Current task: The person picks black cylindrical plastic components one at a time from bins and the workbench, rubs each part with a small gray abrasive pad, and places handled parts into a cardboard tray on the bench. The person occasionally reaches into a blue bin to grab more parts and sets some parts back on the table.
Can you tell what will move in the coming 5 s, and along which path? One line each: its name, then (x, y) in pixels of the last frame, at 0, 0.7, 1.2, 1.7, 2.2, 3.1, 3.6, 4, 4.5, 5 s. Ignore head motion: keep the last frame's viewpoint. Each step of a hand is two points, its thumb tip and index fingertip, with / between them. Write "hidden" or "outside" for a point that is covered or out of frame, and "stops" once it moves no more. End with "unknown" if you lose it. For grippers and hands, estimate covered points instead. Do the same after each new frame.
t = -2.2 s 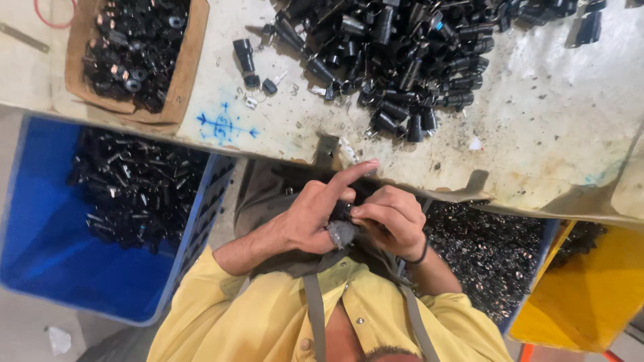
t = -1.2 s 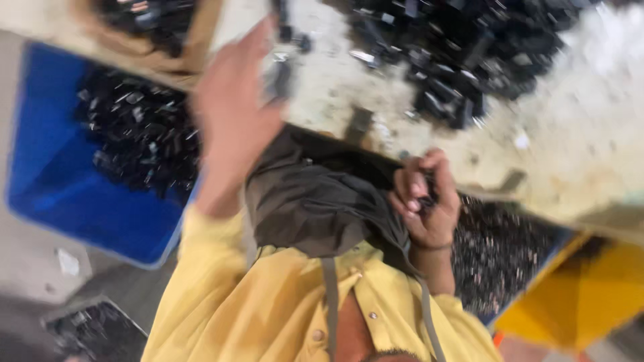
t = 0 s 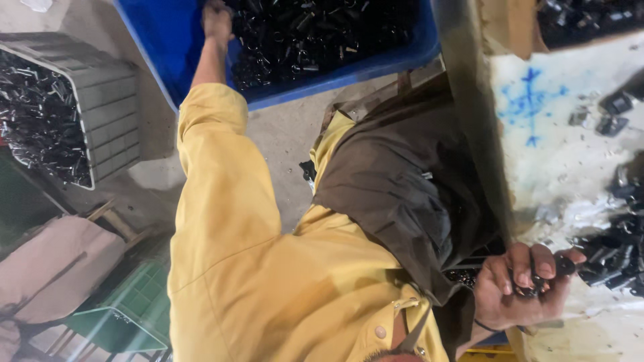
first handful of small black switch caps: (538, 279) (526, 282) (521, 267) (509, 293) (509, 306) (495, 293) (492, 293) (489, 297) (477, 283) (466, 270)
bunch of black lock barrels: hidden hidden hidden (435, 199) (429, 210) (388, 192) (447, 239) (481, 290) (504, 294) (515, 285)
right hand: (567, 278)/(569, 272) (559, 281)/(557, 275) (550, 263)/(546, 260) (534, 293)/(528, 287) (530, 310)/(528, 300) (514, 294)/(508, 283) (508, 299)/(505, 281) (484, 292)/(501, 302) (516, 334)/(515, 318) (487, 264)/(458, 228)

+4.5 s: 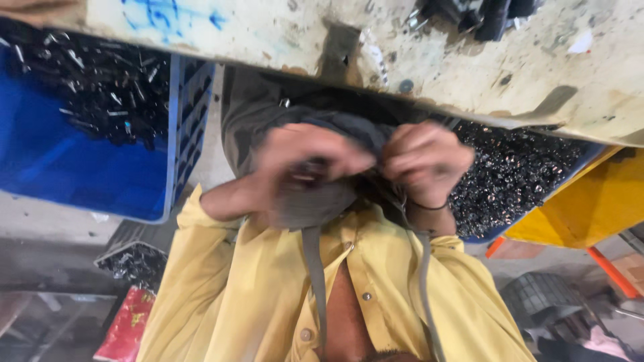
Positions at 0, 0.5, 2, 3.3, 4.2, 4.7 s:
first handful of small black switch caps: (361, 154) (346, 151) (344, 146) (418, 148) (376, 167) (441, 92)
bunch of black lock barrels: (310, 171) (310, 151) (312, 150) hidden hidden hidden
left hand: (318, 195)/(345, 147) (139, 119)/(216, 132) (344, 162)/(345, 127) unknown
right hand: (413, 176)/(403, 159) (347, 129)/(305, 122) (337, 160)/(355, 148) (444, 129)/(410, 108) (368, 164)/(376, 161) (430, 79)/(424, 63)

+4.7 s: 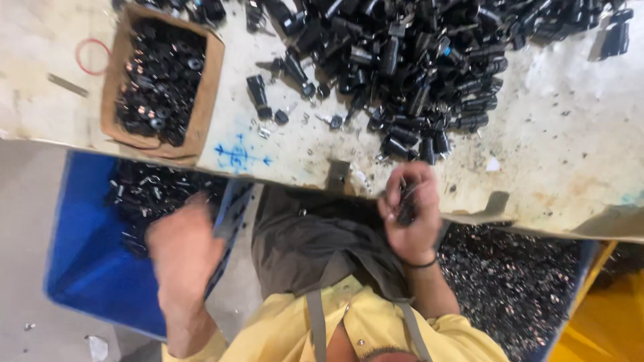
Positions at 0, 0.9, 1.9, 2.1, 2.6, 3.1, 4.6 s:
first handful of small black switch caps: (406, 203) (405, 206) hidden hidden (392, 218) (416, 212) (400, 214)
black lock barrel with key: (259, 94) (295, 144) (360, 226) (343, 210) hidden hidden hidden
black lock barrel with key: (296, 71) (296, 71) (296, 71) (296, 71) (302, 62) (319, 124) hidden
left hand: (229, 234)/(225, 191) (282, 125)/(305, 132) (364, 236)/(392, 180) (322, 232)/(347, 180) (293, 79)/(315, 38) (330, 118)/(331, 106) (230, 210)/(220, 175)
right hand: (397, 196)/(391, 187) (422, 180)/(403, 186) (367, 221)/(368, 214) (369, 217)/(364, 211) (407, 208)/(385, 191) (437, 198)/(419, 185) (420, 188)/(397, 183)

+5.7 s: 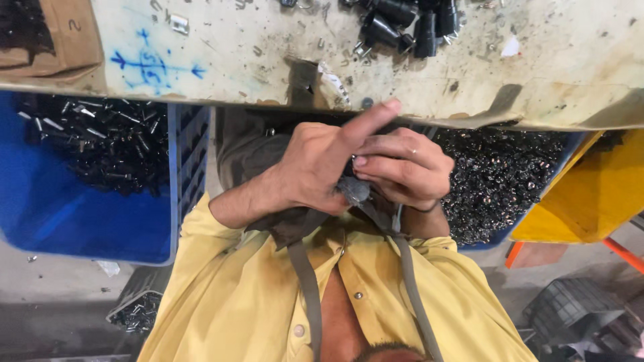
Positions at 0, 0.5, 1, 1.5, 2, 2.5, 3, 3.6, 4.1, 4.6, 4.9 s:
first handful of small black switch caps: (357, 161) (368, 147) (378, 134) (386, 136) (354, 160) (372, 141) (391, 122) (382, 130) hidden hidden hidden
black lock barrel with key: (348, 169) (299, 158) hidden hidden hidden hidden hidden hidden hidden hidden hidden
black lock barrel: hidden hidden hidden outside (344, 165) hidden hidden hidden hidden hidden hidden
black lock barrel with key: hidden hidden hidden hidden hidden outside (261, 36) (277, 104) (339, 168) hidden hidden
left hand: (359, 181)/(380, 105) (282, 152)/(292, 116) unknown
right hand: (359, 171)/(365, 159) (326, 166)/(326, 160) (402, 126)/(374, 114) (405, 136)/(403, 126) (361, 167)/(368, 158) (344, 145)/(346, 124) (415, 116)/(384, 93) (410, 124)/(394, 111) (354, 175)/(353, 162) (341, 174)/(346, 165) (382, 130)/(384, 105)

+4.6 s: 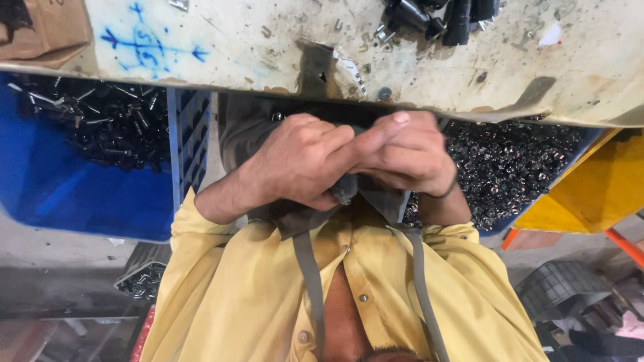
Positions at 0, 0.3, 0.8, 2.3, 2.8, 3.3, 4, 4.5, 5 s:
second handful of small black switch caps: hidden hidden hidden hidden hidden (557, 183) (542, 175) (543, 171) (517, 164)
black lock barrel with key: hidden hidden hidden hidden hidden (378, 4) (343, 65) (343, 111) (334, 126)
left hand: (334, 191)/(393, 112) (222, 166)/(222, 99) outside (201, 134)/(121, 78) (278, 28)/outside (333, 28)/(388, 12) (365, 75)/(363, 48) (336, 182)/(345, 92) (371, 136)/(356, 117)
right hand: (353, 170)/(360, 160) (403, 127)/(409, 100) (417, 127)/(396, 123) unknown

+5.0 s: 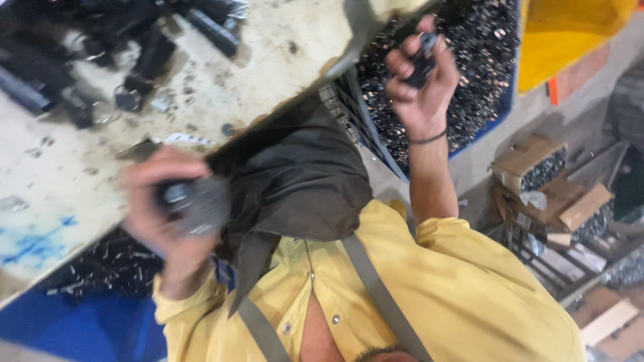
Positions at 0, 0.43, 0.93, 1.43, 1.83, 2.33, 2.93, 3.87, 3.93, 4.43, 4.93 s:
second handful of small black switch caps: (421, 60) (267, 164) (275, 148) (284, 132) (290, 120) (281, 137) (259, 190) (279, 132) (280, 128) (272, 141) (259, 152)
black lock barrel with key: (175, 194) (262, 186) hidden hidden hidden hidden hidden hidden hidden hidden hidden
black lock barrel: hidden hidden hidden hidden hidden (180, 62) (242, 200) hidden hidden hidden hidden
left hand: (222, 172)/(192, 169) (288, 185)/(252, 135) (278, 205)/(259, 125) (283, 202)/(256, 129) (165, 287)/(109, 264) (161, 70)/(140, 46) (270, 192)/(215, 146) (198, 258)/(130, 211) (160, 270)/(80, 240) (40, 130)/(5, 121) (221, 197)/(180, 188)
right hand: (442, 32)/(427, 27) (270, 193)/(278, 174) (278, 184)/(274, 178) (283, 188)/(276, 180) (305, 82)/(281, 95) (284, 105)/(232, 111) (275, 195)/(276, 180) (260, 177)/(249, 172) (288, 85)/(268, 98) (271, 108)/(218, 100) (274, 125)/(249, 117)

